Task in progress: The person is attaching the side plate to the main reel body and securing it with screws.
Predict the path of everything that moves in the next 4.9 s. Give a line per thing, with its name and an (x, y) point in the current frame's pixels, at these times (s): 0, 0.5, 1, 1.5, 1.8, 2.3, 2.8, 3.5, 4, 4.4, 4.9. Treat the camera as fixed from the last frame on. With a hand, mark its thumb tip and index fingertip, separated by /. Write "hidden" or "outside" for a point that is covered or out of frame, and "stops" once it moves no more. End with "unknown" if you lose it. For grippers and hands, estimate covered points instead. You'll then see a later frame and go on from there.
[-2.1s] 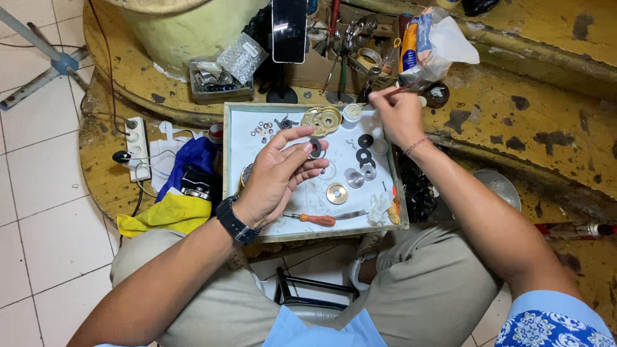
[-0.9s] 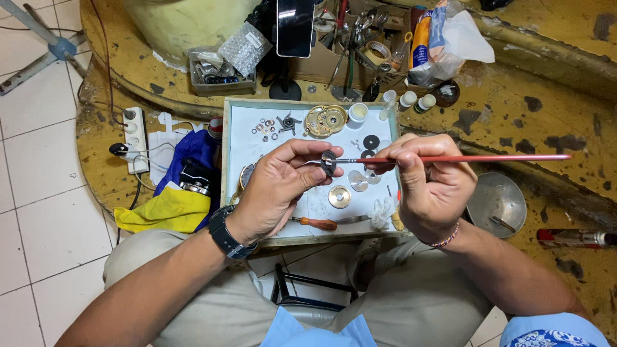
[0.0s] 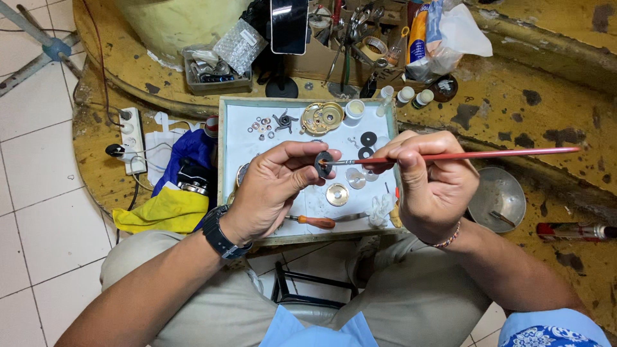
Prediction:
dark drag washer: (324, 164) (320, 158) (314, 145) (312, 139) (309, 138) (309, 138) (313, 142) (305, 137) (308, 147) (306, 145) (300, 133)
red-handled paintbrush: (451, 156) (461, 164) (412, 170) (413, 139) (414, 140) (414, 154) (401, 169) (410, 91) (385, 90) stops
left hand: (317, 172)/(324, 149) (309, 154)/(330, 145) (307, 147)/(314, 128) (312, 147)/(307, 125) (309, 145)/(305, 122) (303, 136)/(311, 122) (302, 139)/(318, 125) (311, 149)/(305, 119) (316, 157)/(298, 142) (312, 151)/(293, 147) (298, 137)/(291, 122)
right hand: (406, 152)/(405, 153) (414, 158)/(408, 155) (365, 162)/(364, 158) (373, 134)/(367, 146) (376, 129)/(357, 136) (364, 146)/(353, 151) (357, 155)/(346, 155) (381, 92)/(381, 104) (368, 92)/(369, 102) (366, 92)/(366, 103) (364, 95)/(364, 104)

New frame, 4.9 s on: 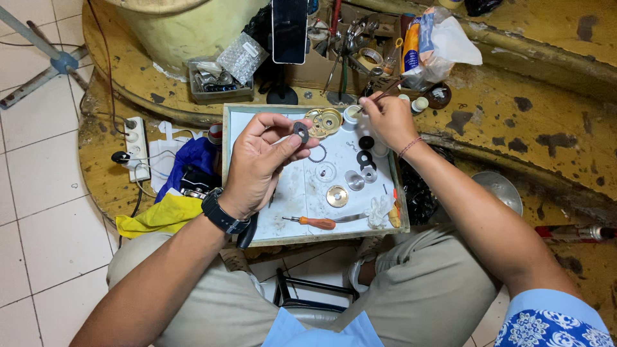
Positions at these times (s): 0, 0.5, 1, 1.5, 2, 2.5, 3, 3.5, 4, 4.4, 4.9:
dark drag washer: (301, 132) (302, 132) (313, 138) (313, 142) (311, 143) (310, 147) (312, 142) (312, 142) (306, 135) stops
red-handled paintbrush: (382, 94) (415, 80) (408, 113) (402, 122) (402, 132) (416, 140) (402, 155) (409, 152) (395, 145) (390, 147) (391, 159)
left hand: (299, 136)/(293, 122) (301, 137)/(299, 116) (315, 148)/(309, 121) (316, 151)/(308, 126) (305, 139)/(310, 128) (299, 135)/(320, 136) (302, 138)/(315, 127) (303, 141)/(315, 128) (297, 132)/(307, 120) (299, 132)/(308, 120) (301, 133)/(303, 117)
right hand: (361, 100)/(361, 109) (401, 72)/(393, 84) (380, 104)/(366, 118) (370, 114)/(357, 127) (368, 127)/(354, 137) (380, 133)/(367, 138) (361, 145)/(353, 145) (354, 140)/(355, 134) (348, 136)/(343, 131) (344, 136)/(339, 134) (346, 142)/(339, 142)

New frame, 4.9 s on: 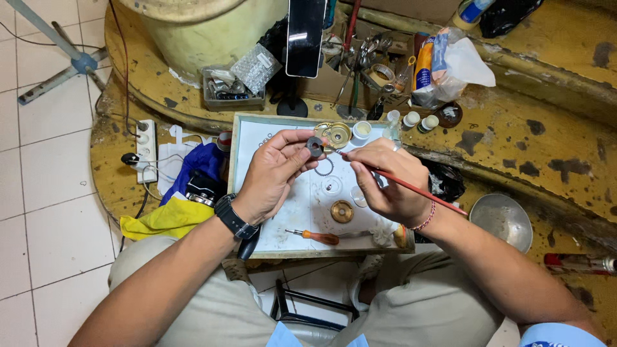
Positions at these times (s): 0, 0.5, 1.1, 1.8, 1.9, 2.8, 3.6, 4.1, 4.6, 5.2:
dark drag washer: (315, 147) (313, 145) (314, 148) (316, 148) (317, 149) (318, 151) (278, 174) (278, 173) (277, 179) (275, 180)
red-handled paintbrush: (400, 181) (392, 187) (403, 182) (426, 173) (428, 170) (432, 176) (377, 172) (332, 179) (348, 175) (360, 175)
left hand: (309, 148)/(313, 132) (311, 149)/(309, 133) (317, 158)/(307, 139) (317, 156)/(311, 137) (319, 157)/(312, 137) (315, 153)/(316, 136) (278, 184)/(285, 163) (280, 184)/(283, 162) (276, 191)/(278, 168) (278, 187)/(273, 178)
right hand: (355, 161)/(347, 160) (347, 169)/(339, 169) (348, 168)/(341, 169) (359, 159)/(353, 159) (361, 156)/(356, 155) (369, 162)/(361, 160) (352, 144)/(345, 138) (323, 151)/(315, 146) (337, 147)/(329, 140) (346, 143)/(338, 136)

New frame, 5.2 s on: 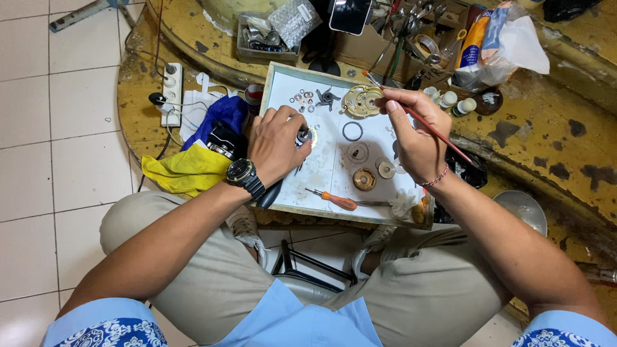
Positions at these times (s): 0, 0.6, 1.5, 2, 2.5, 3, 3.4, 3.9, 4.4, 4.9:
red-handled paintbrush: (419, 119) (467, 107) (417, 113) (413, 99) stops
small metal pinion gear: hidden hidden hidden hidden hidden (404, 131) (360, 151) (368, 129) (368, 130) (349, 100)
left hand: (306, 142)/(302, 132) (318, 135)/(303, 113) (318, 98)/(315, 109) (336, 125)/(334, 129) (392, 225)/(394, 221) (408, 207)/(407, 205) (384, 181)/(376, 177) (372, 137)/(375, 125) (372, 139)/(377, 124) (345, 114)/(358, 94)
right hand: (389, 100)/(383, 91) (447, 81)/(429, 68) (419, 125)/(411, 111) (417, 127)/(410, 114) (419, 127)/(407, 116) (407, 128)/(405, 122) (362, 155)/(357, 147) (389, 123)/(385, 121) (394, 130)/(395, 131) (385, 138)/(386, 136)

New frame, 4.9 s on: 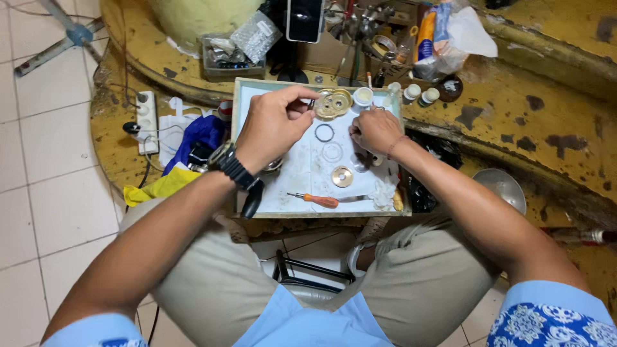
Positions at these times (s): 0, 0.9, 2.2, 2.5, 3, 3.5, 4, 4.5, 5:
fishing reel body with black crank handle: (271, 163) (271, 163) (272, 151) (273, 150) (299, 150) (300, 149) (298, 154) stops
small metal pinion gear: (311, 103) (294, 96) hidden hidden hidden hidden (300, 102) (331, 109) (337, 114)
small silver pinion yoke: hidden hidden (367, 114) (366, 115) (368, 109) (362, 120) (361, 111) (364, 102) (344, 114)
left hand: (309, 117)/(318, 97) (298, 107)/(302, 87) (279, 173)/(259, 143) (282, 169)/(261, 140) (310, 168)/(289, 140) (319, 163)/(284, 124) (304, 109)/(306, 92) (330, 109)/(335, 96) (332, 125)/(342, 100)
right hand: (357, 136)/(358, 134) (357, 138)/(353, 135) (373, 116)/(365, 112) (375, 116)/(366, 111) (375, 108)/(369, 106) (363, 122)/(362, 119) (365, 107)/(363, 108) (368, 106)/(368, 97) (348, 115)/(348, 108)

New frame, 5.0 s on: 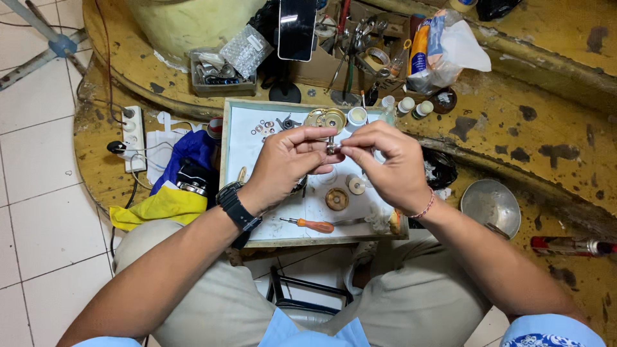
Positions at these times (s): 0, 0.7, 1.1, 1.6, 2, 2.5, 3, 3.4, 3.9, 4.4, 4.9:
small metal pinion gear: (331, 145) (332, 147) (336, 155) (321, 148) (305, 170) (303, 170) (301, 166) (296, 166) (292, 170) stops
small silver pinion yoke: (338, 147) (336, 151) (342, 154) (324, 148) (308, 171) (306, 171) (304, 167) (298, 168) (294, 172) stops
left hand: (325, 156)/(336, 130) (332, 160)/(335, 132) (331, 160)/(344, 139) (320, 155)/(324, 142) (302, 178)/(309, 138) (300, 180)/(312, 145) (300, 177)/(309, 142) (279, 167)/(285, 144) (266, 165)/(272, 148) (274, 190)/(280, 160) (275, 186)/(284, 158)
right hand: (342, 148)/(342, 141) (343, 148)/(338, 155) (346, 153)/(346, 152) (331, 151)/(330, 145) (307, 172)/(300, 162) (305, 173)/(303, 169) (304, 171)/(302, 164) (304, 166)/(304, 160) (302, 170)/(301, 167) (302, 173)/(297, 170) (304, 174)/(294, 170)

